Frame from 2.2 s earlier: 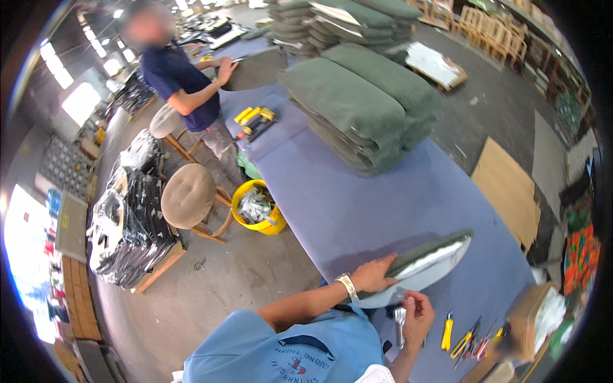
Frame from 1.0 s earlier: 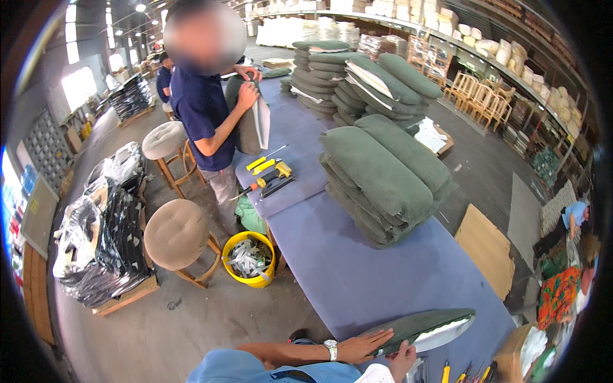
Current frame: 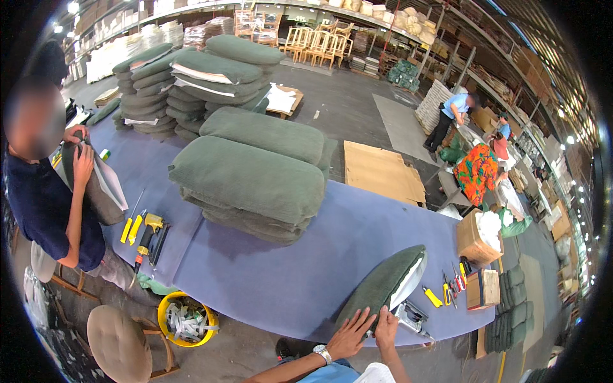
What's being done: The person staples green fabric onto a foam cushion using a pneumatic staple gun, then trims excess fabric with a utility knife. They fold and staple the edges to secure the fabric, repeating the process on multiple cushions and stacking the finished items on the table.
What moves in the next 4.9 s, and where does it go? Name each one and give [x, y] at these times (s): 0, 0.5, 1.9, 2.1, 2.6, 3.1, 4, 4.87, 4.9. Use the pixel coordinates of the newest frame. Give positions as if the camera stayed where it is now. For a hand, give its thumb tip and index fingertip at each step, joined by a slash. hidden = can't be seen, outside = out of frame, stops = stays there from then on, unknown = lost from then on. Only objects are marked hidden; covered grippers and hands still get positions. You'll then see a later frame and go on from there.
right hand: [386, 307]/[377, 322] [384, 307]/[375, 322] [382, 307]/[371, 320] [382, 308]/[372, 321] [381, 307]/[371, 319] [380, 305]/[369, 319] [383, 306]/[369, 319] [388, 324]/[391, 324] [395, 327]/[400, 320]

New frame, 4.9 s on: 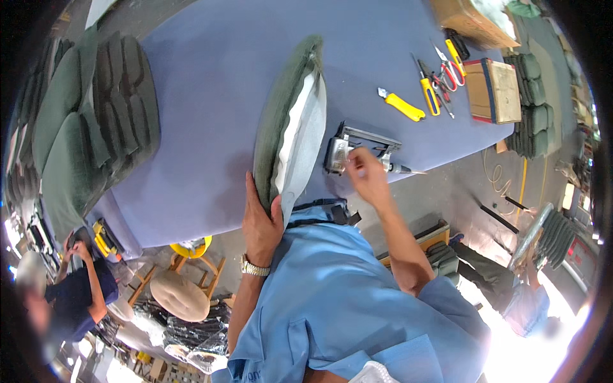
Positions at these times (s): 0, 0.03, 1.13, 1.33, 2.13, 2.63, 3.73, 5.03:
silver pneumatic staple gun: [359, 149] [361, 151] [320, 214] [316, 215] [316, 224] [305, 218] [298, 227] [290, 242]
left hand: [280, 196]/[249, 172] [282, 195]/[250, 171] [293, 199]/[263, 166] [295, 198]/[264, 166] [298, 190]/[262, 164] [296, 212]/[259, 164] [288, 208]/[251, 182] [280, 215]/[249, 185]
right hand: [330, 174]/[336, 171] [346, 170]/[352, 157] [331, 225]/[310, 187] [327, 224]/[305, 187] [326, 232]/[305, 195] [311, 219]/[296, 189] [309, 225]/[293, 197] [304, 240]/[282, 206]

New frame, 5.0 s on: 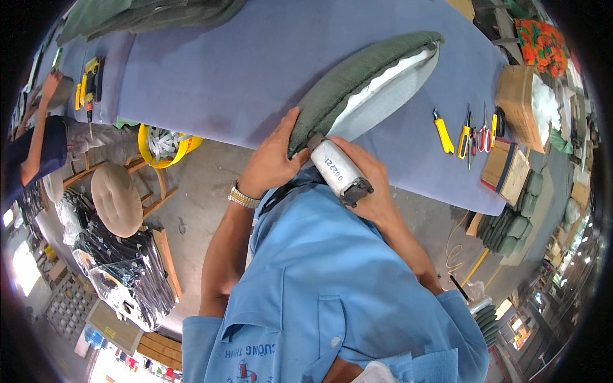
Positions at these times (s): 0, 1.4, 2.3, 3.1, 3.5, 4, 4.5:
green fabric cushion: [366, 91] [362, 88] [367, 94] [367, 102] [365, 97] [327, 82] [269, 128]
silver pneumatic staple gun: [338, 169] [326, 173] [329, 182] [404, 144] [398, 133] stops
left hand: [306, 153]/[294, 108] [292, 155]/[282, 109] [302, 164]/[286, 118] [320, 168]/[315, 125] [349, 172]/[350, 128] [290, 90]/outside [172, 123]/[189, 117]
right hand: [330, 185]/[334, 137] [318, 191]/[321, 142] [324, 197]/[325, 150] [409, 129]/[417, 114] [398, 66]/[404, 61] [358, 94]/[358, 47] [330, 85]/[348, 73]

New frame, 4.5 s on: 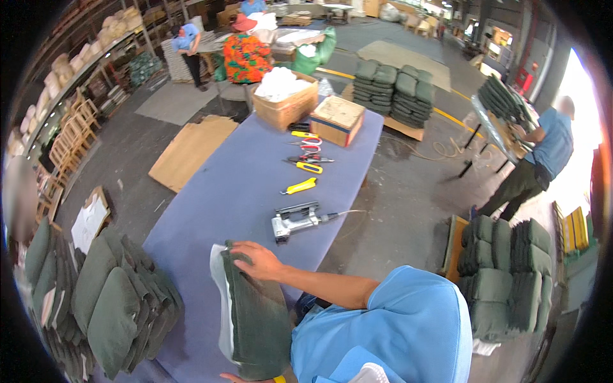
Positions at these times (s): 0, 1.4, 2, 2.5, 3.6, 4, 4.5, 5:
green fabric cushion: [253, 311] [235, 270] [217, 249] [222, 255] [224, 248] [224, 248] [222, 247] [223, 255]
yellow utility knife: [301, 187] [301, 187] [290, 188] [227, 191] [184, 217] [187, 217] [195, 217] [210, 221]
left hand: [219, 359]/[226, 352] [230, 288]/[232, 275] [191, 239]/[185, 243] [186, 240]/[182, 248] [185, 238]/[190, 241] [185, 240]/[191, 243] [184, 241]/[190, 244] [179, 244]/[184, 248]
right hand: [237, 267]/[235, 254] [235, 253]/[230, 252] [288, 184]/[285, 183] [232, 190]/[224, 193] [186, 230]/[180, 224] [191, 230]/[183, 225] [199, 232]/[191, 226] [210, 237]/[202, 233]

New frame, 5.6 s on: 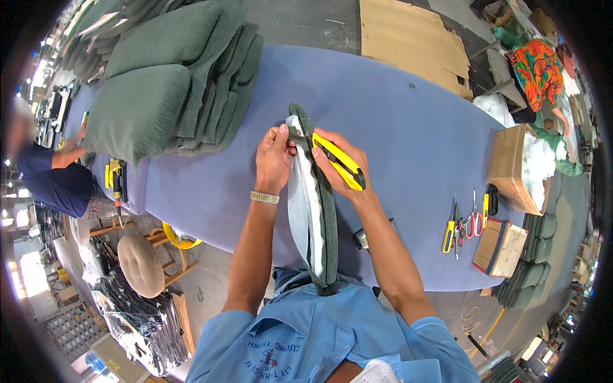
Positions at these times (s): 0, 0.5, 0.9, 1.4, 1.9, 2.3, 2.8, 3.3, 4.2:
green fabric cushion: [312, 199] [314, 200] [312, 203] [334, 199] [320, 204] [320, 202] [319, 208] [323, 178] [321, 185]
yellow utility knife: [339, 162] [339, 172] [351, 197] [379, 187] [367, 193] [369, 206] [373, 269] [375, 268] [366, 297]
strip of green-grey fabric: [298, 138] [301, 152] [309, 142] [336, 148] [328, 146] [336, 147] [361, 167] [362, 214] [356, 208]
left hand: [282, 126]/[286, 133] [287, 118]/[292, 130] [300, 108]/[300, 120] [342, 113]/[333, 126] [335, 108]/[325, 121] [347, 104]/[334, 118] [393, 104]/[367, 111] [361, 222]/[330, 218] [352, 210]/[335, 217]
right hand: [316, 151]/[318, 132] [318, 160]/[321, 141] [328, 183]/[332, 165] [357, 171]/[360, 156] [345, 178]/[348, 161] [347, 193]/[350, 176] [354, 255]/[359, 240] [356, 254]/[363, 239] [348, 284]/[355, 272]

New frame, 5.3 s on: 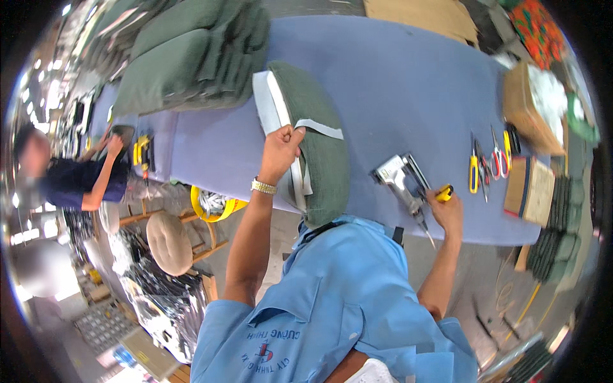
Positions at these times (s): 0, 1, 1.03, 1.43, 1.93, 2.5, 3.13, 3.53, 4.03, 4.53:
green fabric cushion: [308, 148] [292, 151] [292, 151] [292, 151] [292, 151] [292, 151] [296, 150] [318, 133] [346, 137] [357, 126]
yellow utility knife: [444, 193] [456, 184] stops
strip of green-grey fabric: [308, 128] [348, 210] [347, 211] [284, 226] [199, 207] hidden hidden hidden hidden hidden
left hand: [304, 130]/[296, 146] [328, 226]/[327, 223] [330, 230]/[329, 226] [280, 232]/[280, 231] [210, 213]/[203, 212] [270, 204]/[274, 205] [273, 154]/[271, 157] [298, 141]/[312, 141] [320, 123]/[327, 111] [355, 126]/[349, 103]
right hand: [428, 195]/[437, 193] [375, 198]/[367, 192] [373, 199]/[365, 194] [287, 225]/[276, 210] [297, 231]/[292, 211] [385, 217]/[389, 203] [354, 163]/[356, 156] [325, 170]/[338, 139] [355, 159]/[360, 141] [353, 145]/[370, 115]

